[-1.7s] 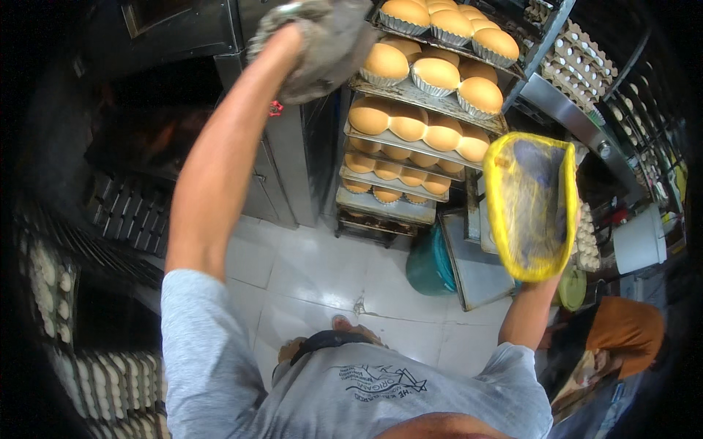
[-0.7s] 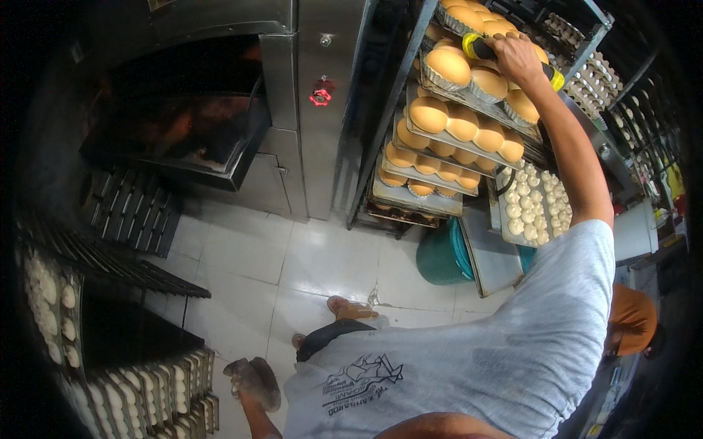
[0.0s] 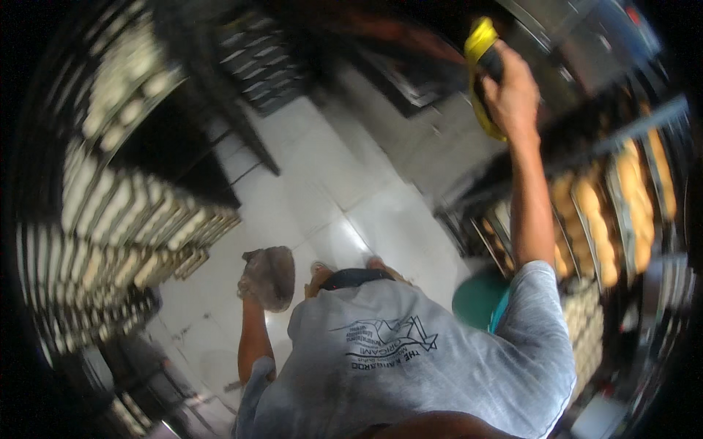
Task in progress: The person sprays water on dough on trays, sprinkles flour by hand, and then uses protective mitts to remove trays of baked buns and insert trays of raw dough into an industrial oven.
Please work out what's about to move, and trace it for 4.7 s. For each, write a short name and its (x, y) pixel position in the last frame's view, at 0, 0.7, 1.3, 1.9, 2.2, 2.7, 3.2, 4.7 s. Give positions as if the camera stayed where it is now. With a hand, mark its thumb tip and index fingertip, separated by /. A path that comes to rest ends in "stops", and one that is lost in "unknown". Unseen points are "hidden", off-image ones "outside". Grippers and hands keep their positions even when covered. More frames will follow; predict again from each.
yellow-edged dark pot holder: (484, 77) (428, 85) stops
metal tray of round dough balls: hidden (73, 170) (73, 170) (76, 204) (82, 245) (125, 270) (309, 101) (475, 17)
left hand: (251, 238)/(262, 229) (180, 286)/(186, 272) (150, 318)/(147, 299) (92, 265)/(78, 266) (107, 289)/(88, 294) (198, 343)/(188, 349) (250, 207)/(226, 192) (457, 25)/(452, 20)
right hand: (489, 78)/(503, 50) (192, 80)/(196, 82) (111, 156)/(112, 159) (112, 191)/(112, 185) (123, 253)/(125, 229) (198, 325)/(181, 287) (411, 228)/(398, 180) (463, 53)/(472, 65)

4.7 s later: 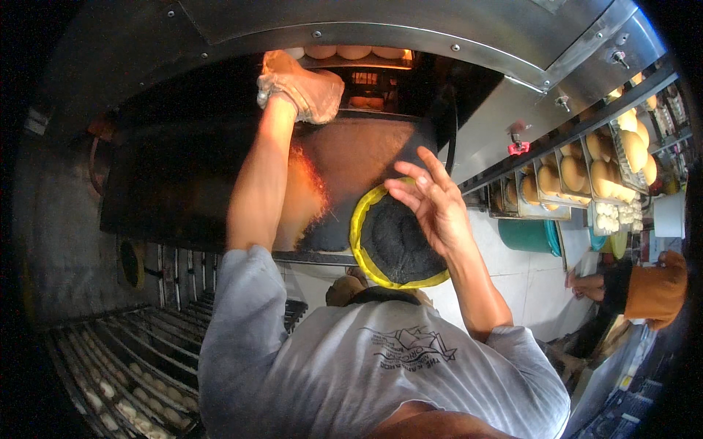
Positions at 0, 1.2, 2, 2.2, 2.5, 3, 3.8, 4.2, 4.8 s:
metal tray of round dough balls: (343, 54) hidden hidden hidden hidden hidden (334, 42) stops
metal tray of round dough balls: outside outside outside outside outside (372, 418) (156, 177) (131, 134) (136, 101)
left hand: (331, 85)/(314, 80) outside outside outside outside (408, 411)/(402, 412) (169, 225)/(163, 225) (149, 160)/(145, 162) (146, 172)/(145, 168)
right hand: (422, 175)/(421, 151) outside outside outside outside (512, 391)/(479, 379) (263, 162)/(255, 147) (209, 119)/(212, 99) (188, 88)/(191, 85)

